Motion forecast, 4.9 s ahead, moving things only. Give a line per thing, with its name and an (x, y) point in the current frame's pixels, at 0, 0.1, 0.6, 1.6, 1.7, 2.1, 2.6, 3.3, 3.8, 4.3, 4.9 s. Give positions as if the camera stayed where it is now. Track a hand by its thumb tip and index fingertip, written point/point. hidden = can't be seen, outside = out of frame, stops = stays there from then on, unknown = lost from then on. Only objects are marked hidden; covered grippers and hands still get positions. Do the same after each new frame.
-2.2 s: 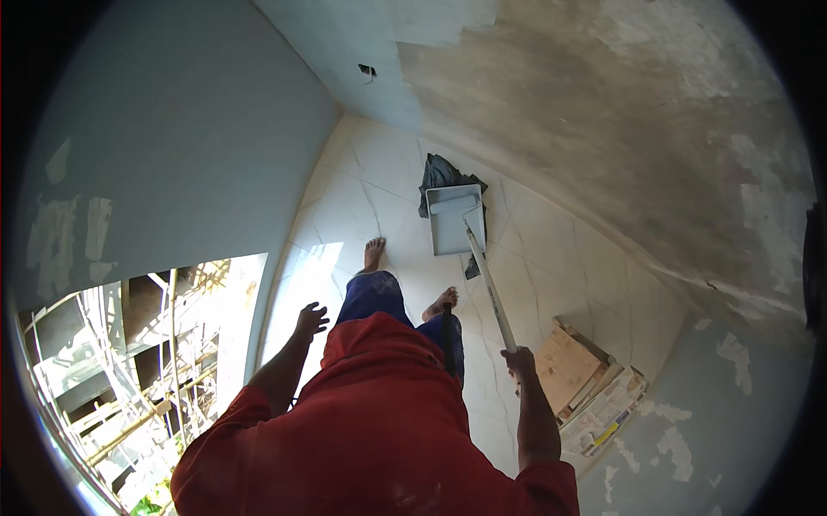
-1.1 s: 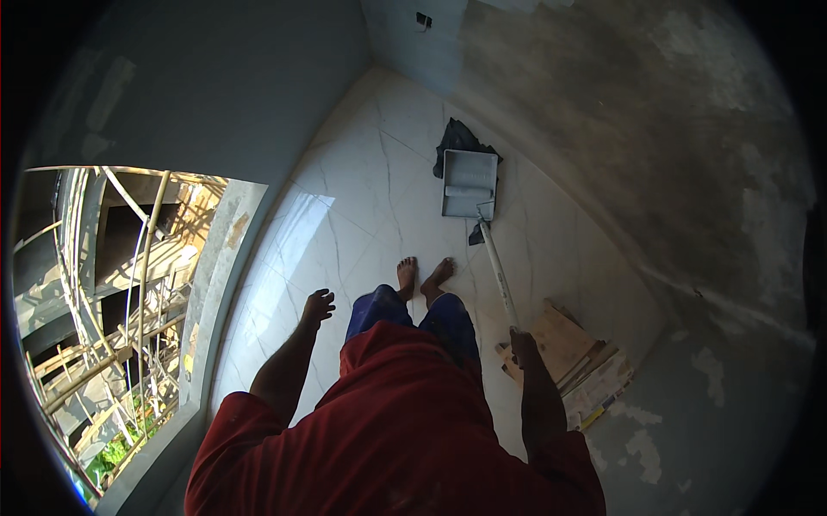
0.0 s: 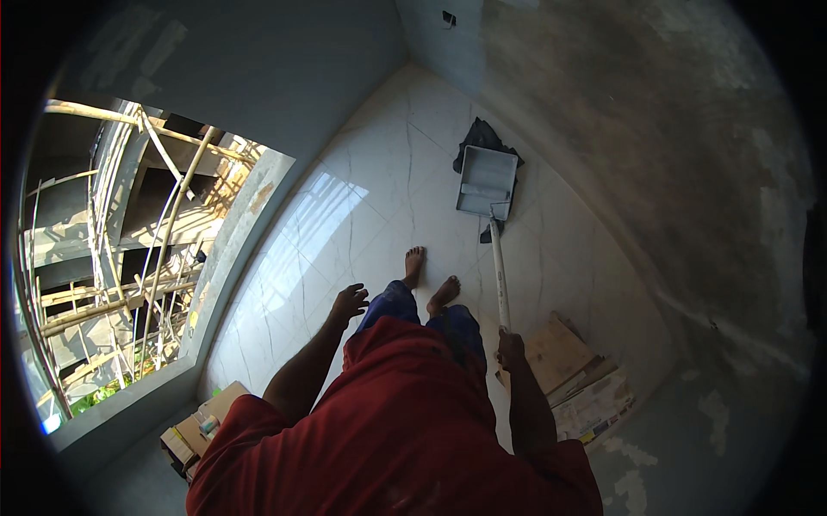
paint roller on a long white pole: (500, 271) (500, 271) (495, 272) (502, 241) (502, 244) (497, 274) (507, 287) (506, 254) (480, 271) (456, 244) (445, 133)
left hand: (365, 290)/(363, 286) (366, 294)/(362, 289) (351, 314)/(348, 311) (359, 316)/(357, 312) (360, 316)/(357, 312) (364, 312)/(361, 310) (368, 306)/(366, 302) (366, 293)/(364, 289) (387, 234)/(388, 227) (433, 239)/(437, 229) (426, 170)/(422, 167)
right hand: (503, 327)/(501, 342) (503, 327)/(501, 342) (495, 324)/(494, 335) (505, 287)/(504, 302) (503, 294)/(503, 309) (502, 333)/(503, 344) (510, 352)/(515, 362) (507, 309)/(510, 322) (459, 346)/(467, 350) (367, 334)/(381, 342) (314, 270)/(335, 274)

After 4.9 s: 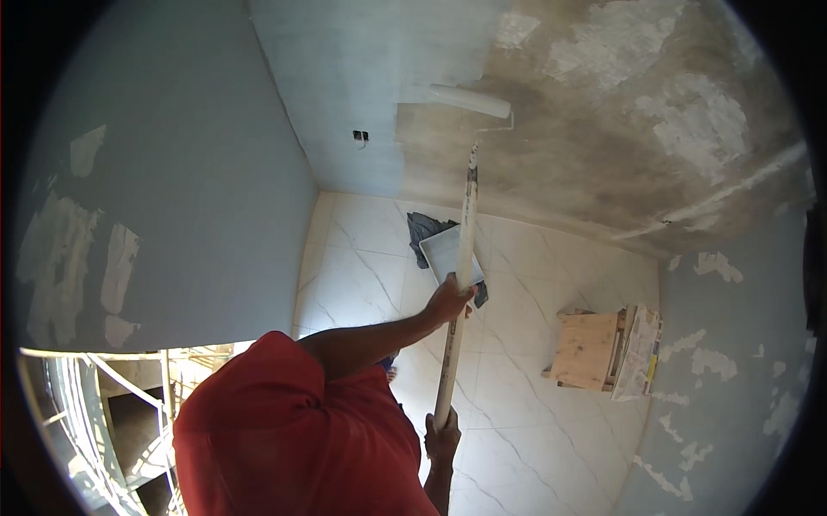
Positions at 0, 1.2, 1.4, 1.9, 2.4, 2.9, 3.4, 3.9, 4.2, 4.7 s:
paint roller on a long white pole: (465, 252) (422, 250) (418, 250) (417, 249) (415, 247) (409, 226) (400, 247) (394, 251) (410, 247) (404, 254)
left hand: (478, 288)/(465, 286) (432, 271)/(423, 272) (425, 269)/(417, 271) (425, 264)/(416, 270) (424, 267)/(413, 269) (415, 255)/(406, 249) (407, 270)/(398, 267) (394, 274)/(389, 271) (414, 256)/(408, 262) (412, 274)/(404, 274)
right hand: (431, 416)/(448, 406) (413, 362)/(420, 365) (407, 342)/(417, 343) (408, 321)/(416, 322) (396, 366)/(407, 365) (372, 383)/(388, 384) (368, 370)/(381, 375) (379, 321)/(388, 323) (396, 319)/(405, 319) (387, 370)/(397, 368)

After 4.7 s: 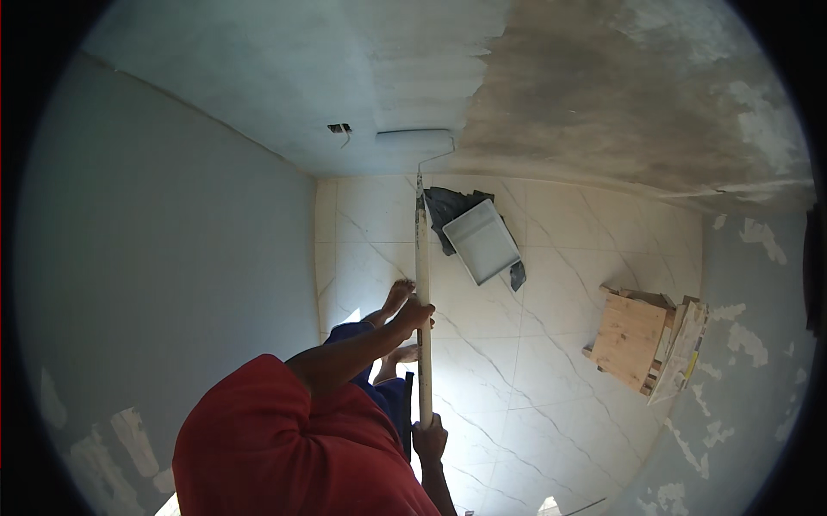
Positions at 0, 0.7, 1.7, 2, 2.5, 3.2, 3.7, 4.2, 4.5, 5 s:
paint roller on a long white pole: (423, 281) (433, 279) (452, 249) (449, 261) (443, 278) (462, 255) (460, 280) (455, 263) (460, 249) (462, 268)
left hand: (434, 307)/(426, 303) (449, 324)/(438, 312) (457, 258)/(454, 264) (455, 284)/(449, 273) (454, 309)/(447, 297) (480, 326)/(468, 310) (475, 323)/(461, 315) (466, 290)/(458, 287) (468, 263)/(462, 265) (476, 291)/(468, 290)
right hand: (417, 422)/(428, 417) (424, 442)/(439, 436) (464, 352)/(468, 351) (461, 393)/(465, 389) (438, 429)/(447, 427) (445, 429)/(452, 428) (454, 438)/(459, 437) (456, 398)/(460, 396) (475, 354)/(480, 353) (477, 400)/(480, 396)

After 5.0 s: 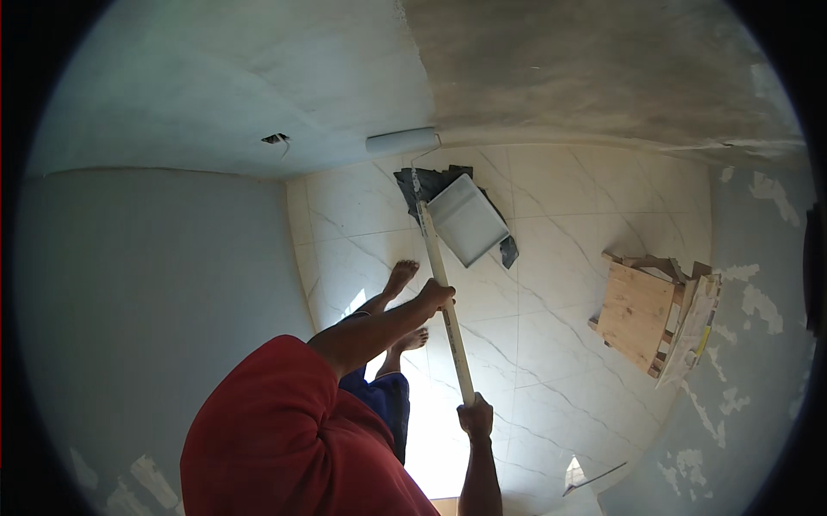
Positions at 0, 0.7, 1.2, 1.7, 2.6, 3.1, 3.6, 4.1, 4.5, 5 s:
paint roller on a long white pole: (438, 267) (420, 290) (390, 296) (384, 281) (387, 263) (371, 297) (366, 291) (418, 283) (448, 257) (462, 250)
left hand: (456, 291)/(448, 290) (440, 367)/(428, 353) (412, 357)/(400, 343) (397, 318)/(389, 314) (395, 279)/(391, 281) (389, 335)/(381, 329) (388, 360)/(372, 342) (435, 330)/(422, 322) (460, 278)/(452, 275) (472, 258)/(467, 260)
right hand: (464, 407)/(469, 401) (430, 452)/(440, 446) (397, 455)/(409, 447) (383, 434)/(392, 431) (390, 391)/(396, 389) (380, 446)/(387, 440) (393, 446)/(400, 440) (426, 444)/(431, 439) (455, 393)/(463, 389) (481, 364)/(488, 361)

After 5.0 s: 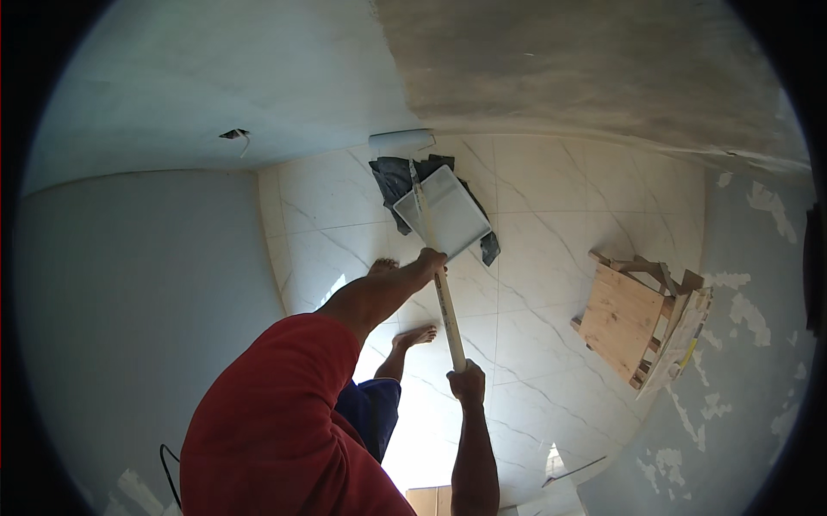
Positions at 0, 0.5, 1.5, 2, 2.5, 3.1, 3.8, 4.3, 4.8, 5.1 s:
paint roller on a long white pole: (434, 249) (441, 284) (510, 287) (452, 280) (453, 258) (460, 261) (478, 282) hidden hidden hidden
left hand: (445, 256)/(440, 258) (463, 326)/(446, 313) (560, 474)/(519, 451) (479, 356)/(463, 346) (466, 281)/(457, 279) (471, 283)/(463, 282) (507, 398)/(481, 382) unknown
right hand: (451, 374)/(459, 370) (450, 436)/(457, 431) (439, 449)/(460, 426) (448, 440)/(459, 435) (465, 403)/(472, 401) (469, 401)/(476, 396) (453, 437)/(461, 426) (506, 388)/(510, 351) unknown

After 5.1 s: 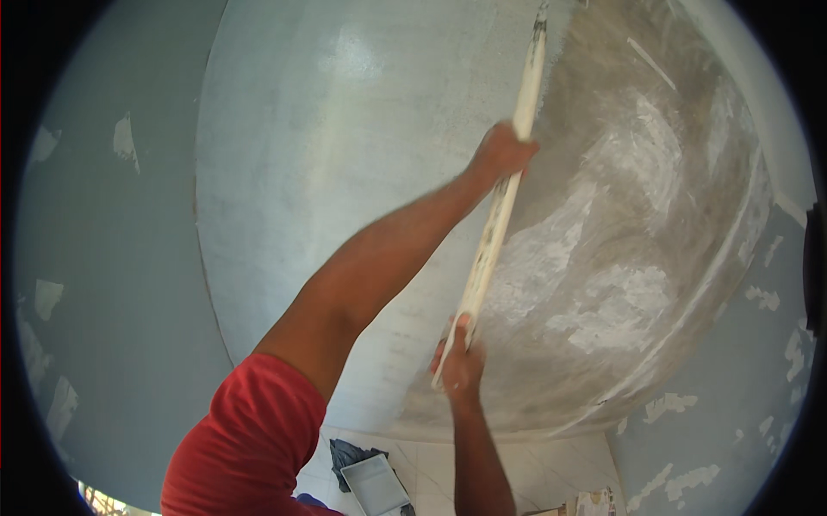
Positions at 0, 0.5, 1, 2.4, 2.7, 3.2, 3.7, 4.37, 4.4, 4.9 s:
paint roller on a long white pole: (525, 119) (416, 376) (410, 420) outside (546, 122) (436, 371) (499, 238) outside outside (580, 27)
left hand: (532, 149)/(518, 145) (427, 415)/(416, 404) (424, 461)/(411, 453) (579, 51)/(587, 26) (538, 219)/(558, 180) (429, 482)/(440, 459) (488, 358)/(509, 321) (592, 43)/(594, 23) (594, 38)/(596, 18) (592, 95)/(596, 72)
right hand: (465, 316)/(448, 327) outside outside (576, 95)/(550, 121) (517, 290)/(492, 301) outside/(410, 508) (445, 425)/(444, 425) (582, 88)/(567, 108) (585, 81)/(571, 101) (574, 150)/(561, 167)

